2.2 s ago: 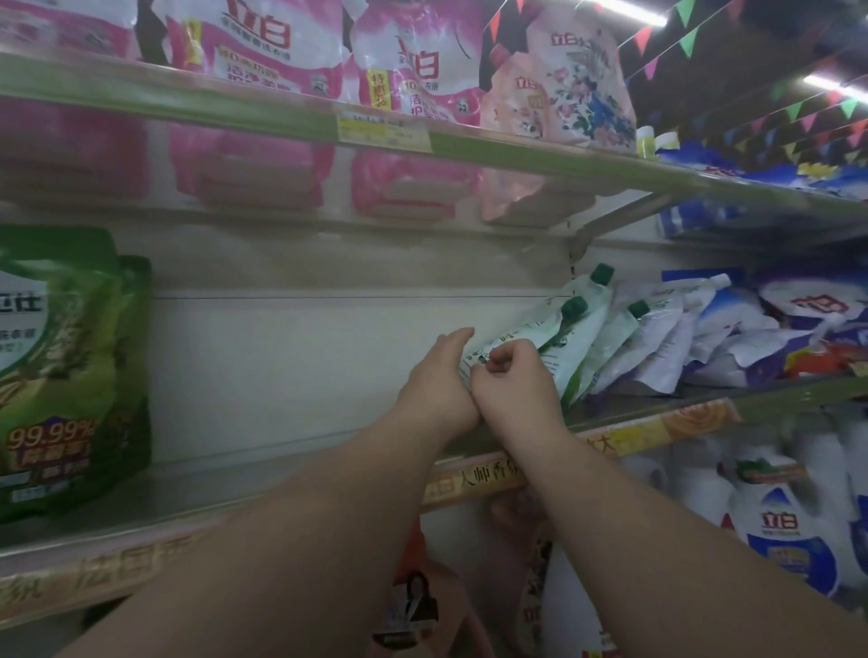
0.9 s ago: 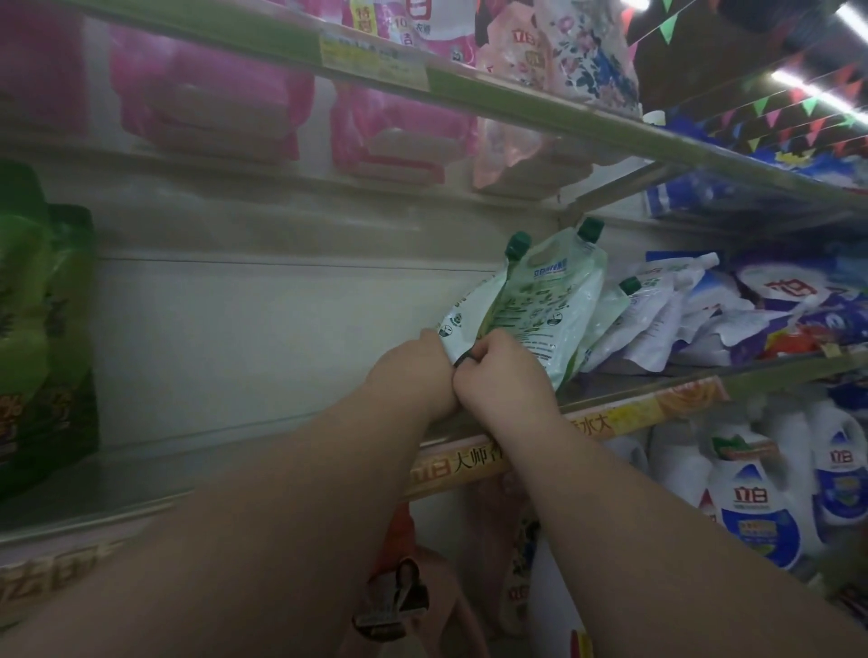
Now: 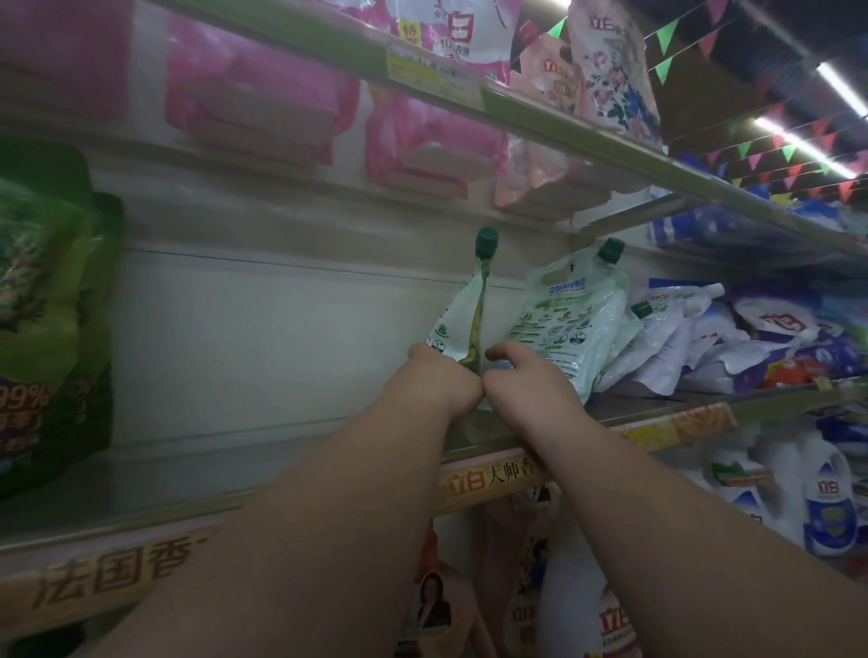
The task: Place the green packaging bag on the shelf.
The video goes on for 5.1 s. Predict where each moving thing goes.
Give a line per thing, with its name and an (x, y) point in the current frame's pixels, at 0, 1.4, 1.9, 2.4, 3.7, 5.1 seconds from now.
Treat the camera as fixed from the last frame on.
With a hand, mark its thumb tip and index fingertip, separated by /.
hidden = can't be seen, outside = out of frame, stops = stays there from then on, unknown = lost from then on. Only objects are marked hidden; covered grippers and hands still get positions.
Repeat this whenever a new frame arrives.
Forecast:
green spouted detergent pouch: (461, 326) (416, 324) (416, 321) (413, 325) (390, 331) (384, 330)
left hand: (465, 384)/(426, 361) (418, 343)/(388, 338) (414, 349)/(390, 343) (405, 361)/(401, 364) (327, 375)/(331, 364) (313, 386)/(308, 374)
right hand: (495, 377)/(484, 345) (462, 363)/(469, 368) unknown

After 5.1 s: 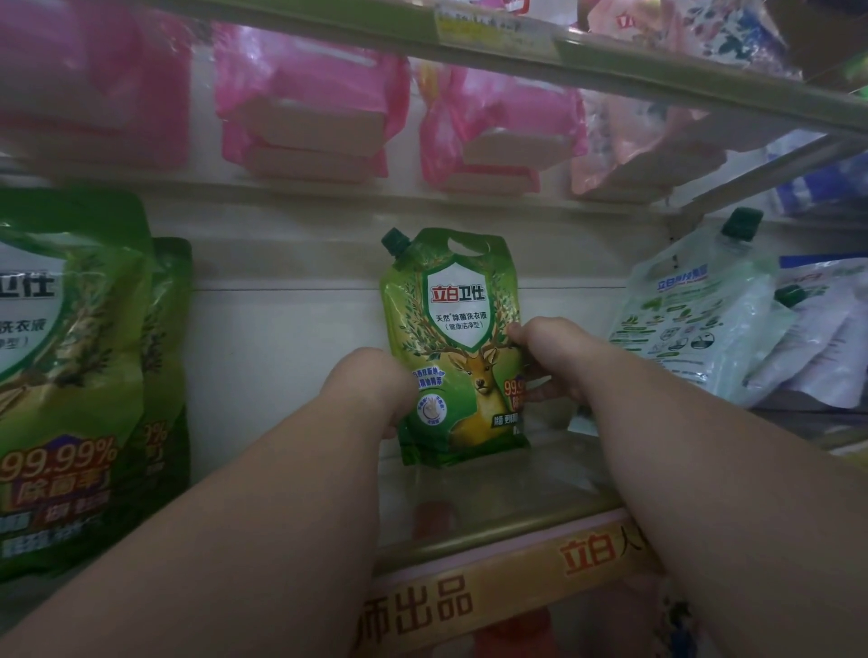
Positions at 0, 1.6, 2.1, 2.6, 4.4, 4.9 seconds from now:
green spouted detergent pouch: (457, 349) (424, 357) (387, 357) (345, 365) (314, 363) (303, 356)
right hand: (511, 331)/(501, 350) (477, 337)/(474, 336) (437, 335)/(443, 335) (389, 340)/(395, 344) (355, 331)/(383, 342) (357, 323)/(397, 334)

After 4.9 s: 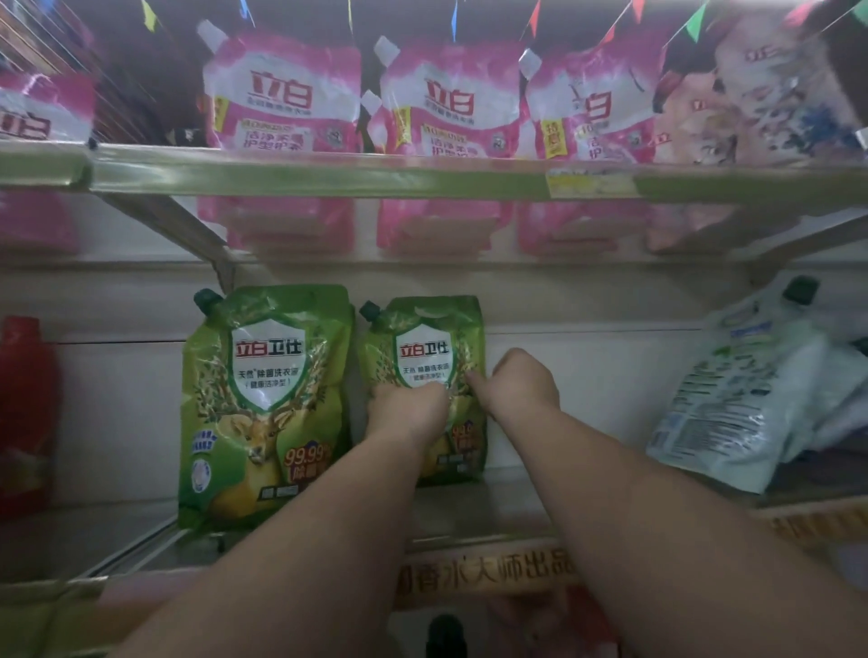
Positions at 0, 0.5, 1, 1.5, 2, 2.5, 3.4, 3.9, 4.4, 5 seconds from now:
green spouted detergent pouch: (739, 393) (739, 393) (739, 393) (739, 393) (739, 393) (741, 361) (695, 359) (667, 369) (662, 377) (657, 376)
left hand: (436, 393)/(404, 384) (468, 391)/(446, 379) (611, 381)/(592, 356) (755, 377)/(725, 351) (820, 385)/(743, 354) (810, 401)/(719, 353) (774, 418)/(711, 412) (731, 431)/(711, 449) (730, 411)/(655, 395) (687, 392)/(644, 398)
right hand: (471, 366)/(501, 375) (493, 372)/(528, 387) (618, 363)/(648, 348) (762, 364)/(784, 351) (816, 369)/(840, 356) (804, 388)/(823, 372) (756, 378)/(736, 369) (688, 386)/(690, 380) (714, 390)/(681, 388) (690, 395)/(694, 396)

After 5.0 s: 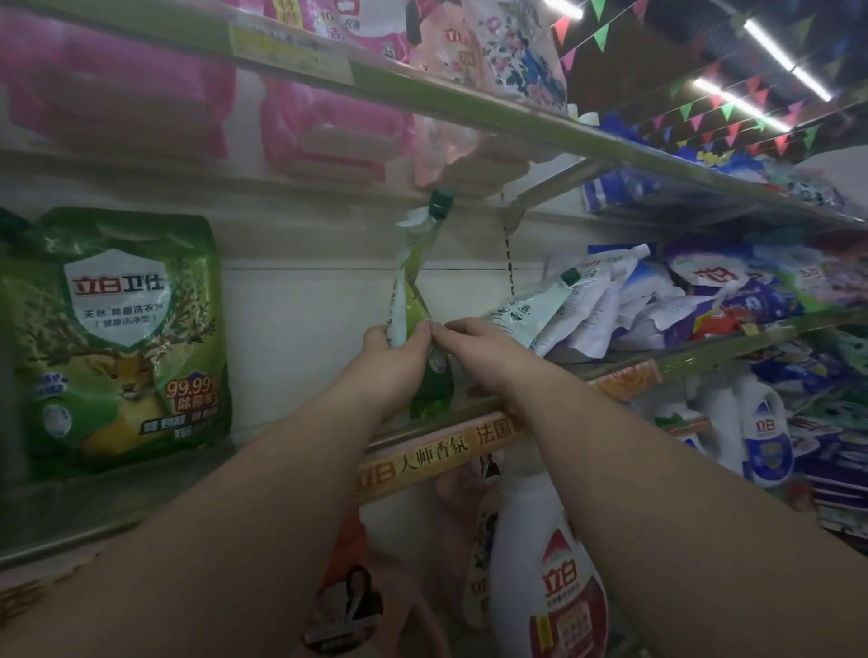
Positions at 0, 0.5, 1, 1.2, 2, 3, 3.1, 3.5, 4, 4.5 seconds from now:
green spouted detergent pouch: (418, 309) (410, 314) (388, 312) stops
left hand: (423, 315)/(396, 328) (398, 329)/(390, 319) (366, 346)/(364, 311) (361, 345)/(361, 313) (334, 319)/(334, 300) (294, 286)/(325, 314) stops
right hand: (428, 319)/(441, 324) (435, 318)/(436, 342) (410, 308)/(409, 337) (419, 310)/(402, 343) (425, 305)/(410, 328) (438, 284)/(431, 307) (438, 284)/(432, 307) (436, 283)/(431, 307) (442, 281)/(437, 307) (440, 287)/(422, 304)

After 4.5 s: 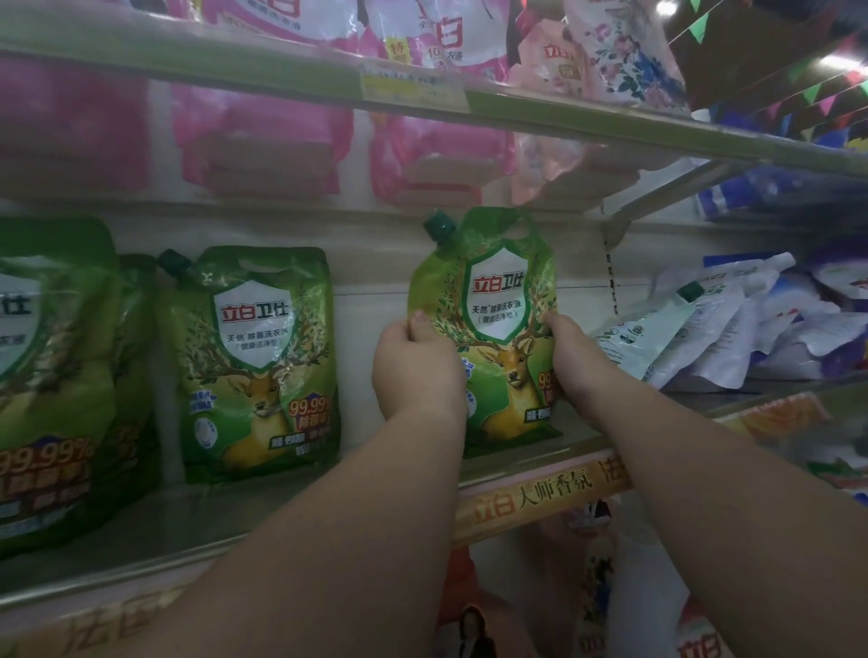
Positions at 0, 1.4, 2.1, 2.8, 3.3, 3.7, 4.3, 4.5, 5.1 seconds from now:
green spouted detergent pouch: (488, 330) (334, 340) (288, 363) (277, 361) (266, 359) stops
left hand: (409, 310)/(435, 337) (203, 306)/(220, 315) (149, 337)/(170, 348) (227, 378)/(132, 374) (267, 383)/(254, 277) (239, 369)/(232, 271) (284, 388)/(302, 322) (360, 406)/(366, 306) (533, 387)/(507, 303)
right hand: (546, 309)/(522, 326) (376, 305)/(374, 332) (324, 333)/(324, 358) (306, 344)/(336, 366) (284, 355)/(327, 320) (270, 333)/(307, 325) (331, 367)/(368, 339) (390, 373)/(421, 343) (526, 357)/(550, 321)

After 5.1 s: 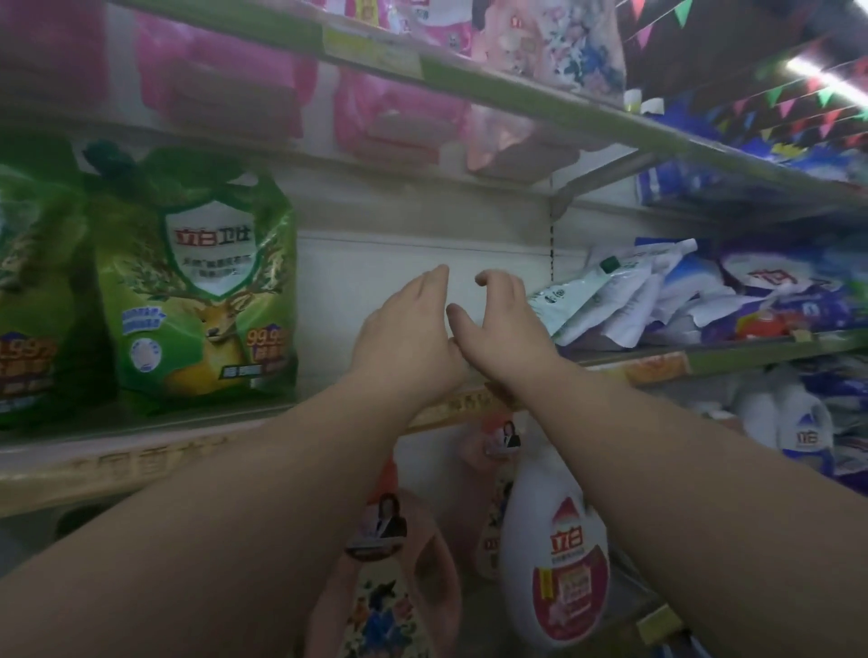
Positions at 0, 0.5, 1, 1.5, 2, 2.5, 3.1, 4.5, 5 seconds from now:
green spouted detergent pouch: (566, 301) (566, 301) (566, 301) (548, 307) (542, 301) (526, 284) (497, 285) (450, 296) (456, 290)
left hand: (452, 326)/(439, 254) (532, 322)/(511, 261) (570, 322)/(539, 265) (559, 334)/(532, 297) (553, 318)/(527, 289) (527, 289)/(517, 280) (497, 293)/(492, 283) (501, 296)/(451, 302) (501, 316)/(460, 307)
right hand: (453, 304)/(479, 275) (526, 296)/(540, 269) (557, 303)/(562, 267) (555, 310)/(552, 291) (548, 301)/(545, 288) (578, 257)/(582, 248) (528, 292)/(518, 297) (490, 311)/(480, 302) (483, 260)/(457, 299)

